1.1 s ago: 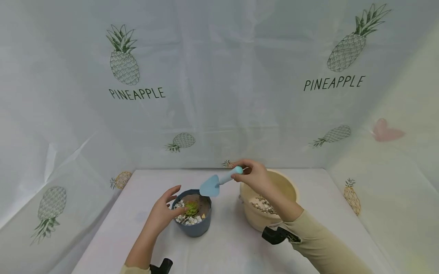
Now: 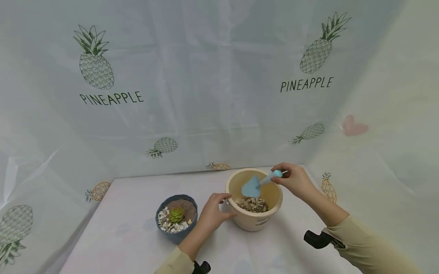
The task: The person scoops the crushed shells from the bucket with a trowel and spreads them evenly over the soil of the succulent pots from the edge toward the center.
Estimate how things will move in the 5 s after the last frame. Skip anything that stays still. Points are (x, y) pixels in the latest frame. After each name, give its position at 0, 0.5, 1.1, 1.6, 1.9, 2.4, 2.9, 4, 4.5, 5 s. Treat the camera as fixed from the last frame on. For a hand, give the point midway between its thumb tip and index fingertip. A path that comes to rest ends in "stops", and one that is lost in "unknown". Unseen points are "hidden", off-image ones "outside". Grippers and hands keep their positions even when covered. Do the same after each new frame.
light blue plastic trowel: (260, 183) (256, 190) (257, 188) (263, 192) (264, 196) (262, 197) (262, 199) (266, 198) stops
left hand: (236, 207) (236, 204) (235, 201) (233, 200) (232, 201) (231, 202) (231, 202) (232, 201) (232, 201) (223, 198)
right hand: (274, 176) (268, 183) (268, 184) (274, 187) (273, 190) (271, 191) (271, 191) (281, 186) (283, 182) (283, 183)

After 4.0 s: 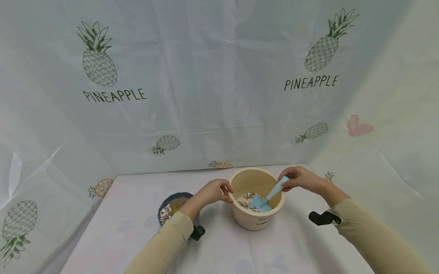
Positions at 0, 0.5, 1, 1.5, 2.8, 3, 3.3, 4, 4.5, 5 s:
light blue plastic trowel: (268, 197) (268, 196) (267, 195) (266, 192) (231, 189) (226, 192) (219, 196) (210, 199) stops
left hand: (234, 200) (235, 200) (225, 196) (201, 194) (162, 219) (164, 217) (166, 215) (166, 217) (167, 219) (171, 222)
right hand: (284, 185) (286, 182) (286, 183) (288, 180) (256, 175) (248, 178) (241, 180) (231, 184) stops

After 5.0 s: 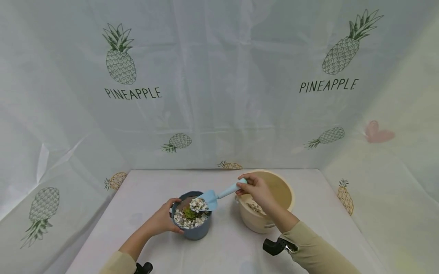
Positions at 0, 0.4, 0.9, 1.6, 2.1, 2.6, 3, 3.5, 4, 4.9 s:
light blue plastic trowel: (218, 196) (218, 196) (218, 197) (218, 198) (216, 197) (215, 197) (215, 196) (216, 197) (210, 198) (203, 200)
left hand: (181, 218) (184, 221) (185, 220) (186, 215) (188, 215) (190, 217) (190, 217) (191, 214) (188, 214) (183, 211)
right hand: (239, 184) (239, 184) (238, 184) (239, 186) (235, 186) (235, 185) (235, 184) (237, 185) (230, 185) (216, 189)

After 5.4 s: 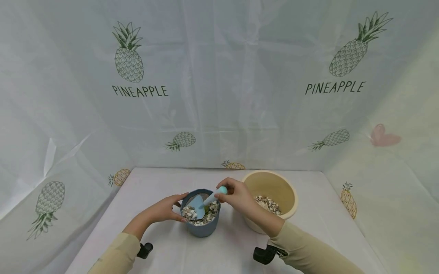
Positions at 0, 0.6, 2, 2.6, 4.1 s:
light blue plastic trowel: (204, 202) (204, 199) (204, 192) (204, 192) (267, 175)
left hand: (187, 209) (187, 209) (187, 210) (187, 209) (244, 201)
right hand: (216, 195) (214, 188) (212, 182) (211, 183) (286, 177)

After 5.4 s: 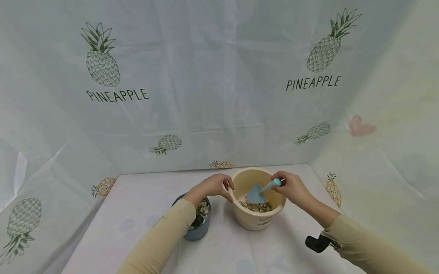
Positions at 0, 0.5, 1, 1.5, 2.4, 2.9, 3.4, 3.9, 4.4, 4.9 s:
light blue plastic trowel: (263, 190) (262, 189) (256, 196) (254, 199) (266, 200) (269, 199) (270, 199) (270, 198) (270, 195) (260, 187)
left hand: (234, 198) (234, 197) (234, 197) (234, 197) (234, 197) (235, 197) (236, 197) (234, 197) (222, 195) (194, 196)
right hand: (275, 186) (272, 188) (269, 197) (269, 199) (281, 194) (289, 193) (293, 190) (293, 190) (296, 189) (287, 181)

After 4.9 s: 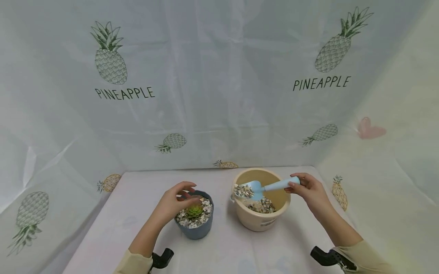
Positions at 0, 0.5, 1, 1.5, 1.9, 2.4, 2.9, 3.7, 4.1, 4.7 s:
light blue plastic trowel: (265, 188) (242, 192) (224, 203) stops
left hand: (197, 195) (179, 205) (182, 217) (182, 214) (184, 216) (190, 221) (188, 219) (188, 211) (190, 213) (193, 215)
right hand: (292, 183) (268, 186) (250, 198) stops

